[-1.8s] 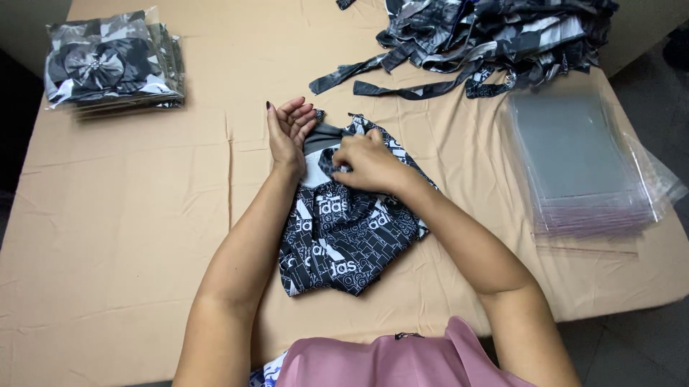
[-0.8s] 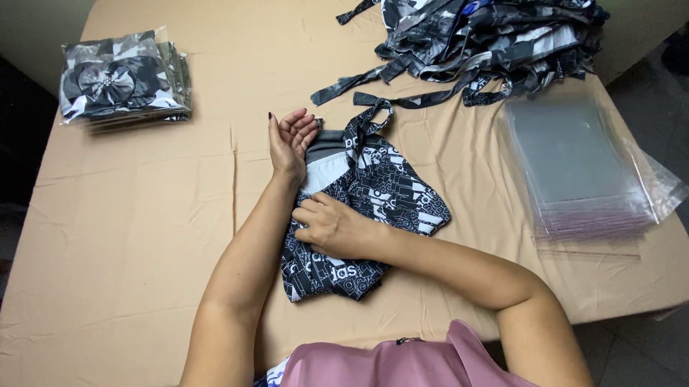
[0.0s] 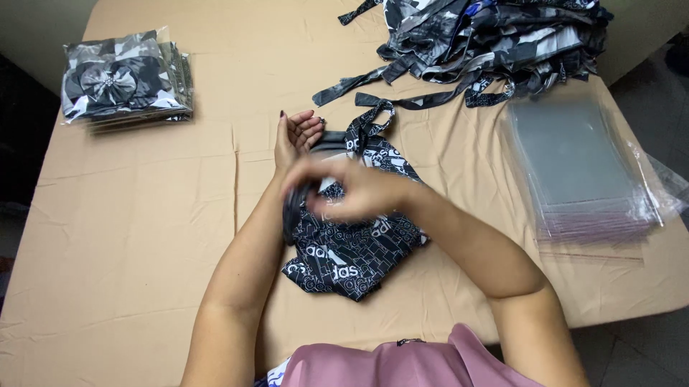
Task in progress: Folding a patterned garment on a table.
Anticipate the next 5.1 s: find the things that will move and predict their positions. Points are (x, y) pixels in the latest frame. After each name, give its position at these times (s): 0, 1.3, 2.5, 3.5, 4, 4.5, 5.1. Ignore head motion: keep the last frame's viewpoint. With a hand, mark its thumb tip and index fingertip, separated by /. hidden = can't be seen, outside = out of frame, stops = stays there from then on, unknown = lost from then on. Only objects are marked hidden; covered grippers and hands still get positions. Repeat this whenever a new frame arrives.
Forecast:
left hand: (281, 113)/(311, 112) (342, 141)/(349, 146) (332, 141)/(331, 133) (302, 121)/(303, 118) (294, 97)/(292, 91) (313, 127)/(310, 117) (324, 138)/(322, 125)
right hand: (305, 207)/(279, 192) (391, 64)/(381, 50) (329, 149)/(311, 134) (334, 130)/(328, 133) (330, 142)/(320, 128) (337, 145)/(329, 135) (331, 139)/(328, 142)

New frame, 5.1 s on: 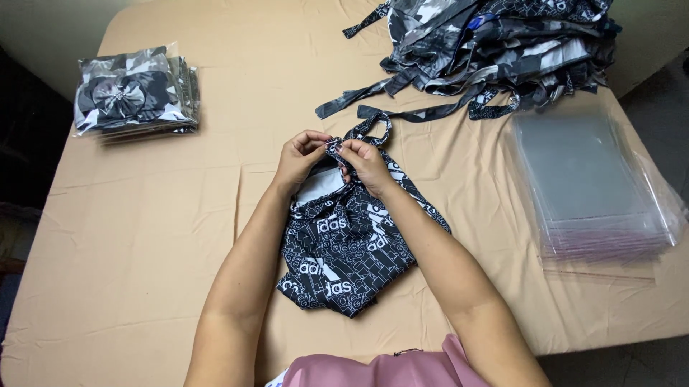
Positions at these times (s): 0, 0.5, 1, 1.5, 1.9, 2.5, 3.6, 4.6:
left hand: (332, 148)/(330, 135) (339, 157)/(337, 140) (341, 158)/(338, 144) (340, 162)/(342, 149) (344, 156)/(341, 144) (322, 140)/(317, 130) (322, 136)/(321, 132) (335, 147)/(333, 136)
right hand: (338, 149)/(335, 151) (342, 146)/(340, 138) (343, 144)/(339, 138) (351, 138)/(350, 132) (348, 138)/(348, 128) (331, 158)/(335, 149) (332, 153)/(338, 140) (341, 145)/(342, 138)

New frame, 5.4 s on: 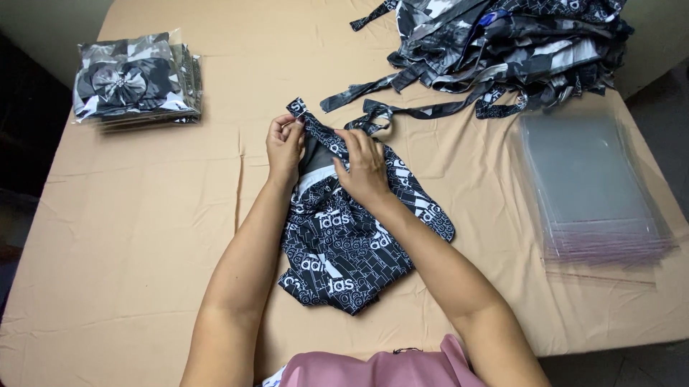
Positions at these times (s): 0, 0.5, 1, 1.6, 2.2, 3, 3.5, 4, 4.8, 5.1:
left hand: (301, 120)/(294, 118) (304, 123)/(298, 118) (329, 142)/(327, 130) (339, 147)/(334, 134) (335, 144)/(334, 135) (345, 152)/(340, 139) (344, 151)/(340, 140) (341, 150)/(338, 140) stops
right hand: (337, 157)/(335, 132) (319, 167)/(318, 157) (346, 144)/(345, 134) (345, 146)/(344, 139) (344, 144)/(341, 138) (352, 136)/(351, 139) (356, 134)/(356, 133) (346, 144)/(347, 139) stops

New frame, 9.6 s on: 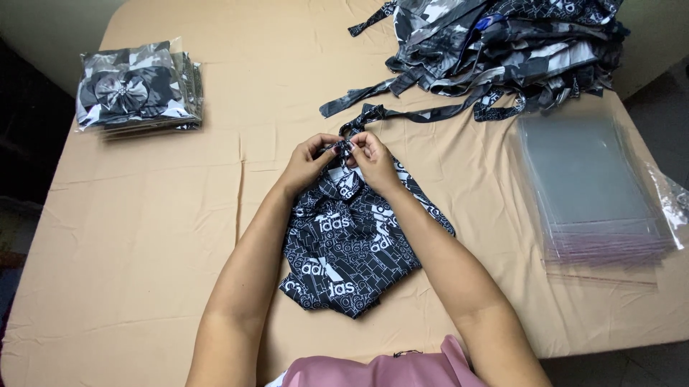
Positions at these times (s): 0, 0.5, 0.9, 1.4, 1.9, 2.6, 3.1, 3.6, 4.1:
black and white Adidas-print garment: (353, 228) (352, 228) (352, 227) (352, 227) (352, 226) (352, 226) (353, 225) (355, 218) (359, 209)
left hand: (339, 149)/(344, 135) (341, 148)/(344, 137) (340, 148)/(342, 137) (340, 147)/(341, 136) (340, 149)/(343, 140) (308, 128)/(299, 116) (295, 130)/(290, 107) (288, 118)/(291, 109) (295, 119)/(295, 107)
right hand: (352, 146)/(350, 142) (355, 143)/(353, 141) (350, 148)/(353, 135) (356, 148)/(353, 131) (351, 147)/(347, 137) (357, 140)/(360, 127) (357, 155)/(345, 136) (357, 152)/(341, 143) (374, 155)/(370, 145)

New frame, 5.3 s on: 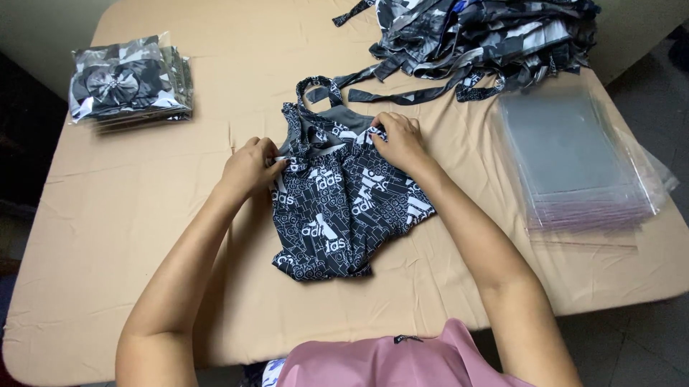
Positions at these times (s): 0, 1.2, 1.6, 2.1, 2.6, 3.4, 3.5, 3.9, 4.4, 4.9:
black and white Adidas-print garment: (342, 191) (333, 144) (339, 50) (342, 164) (348, 194) stops
left hand: (285, 164)/(274, 156) (333, 99)/(314, 105) (269, 57)/(250, 76) (291, 218)/(278, 225) (317, 139)/(315, 119) (316, 143)/(311, 122) (317, 144)/(312, 123) (318, 143)/(309, 121) (255, 137)/(268, 122) (240, 145)/(236, 138)
right hand: (373, 137)/(373, 126) (335, 150)/(358, 109) (429, 14)/(422, 18) (394, 207)/(391, 203) (367, 130)/(361, 103) (399, 97)/(394, 89) (413, 97)/(409, 84) (380, 109)/(386, 83) (343, 148)/(353, 125) (343, 148)/(351, 127)

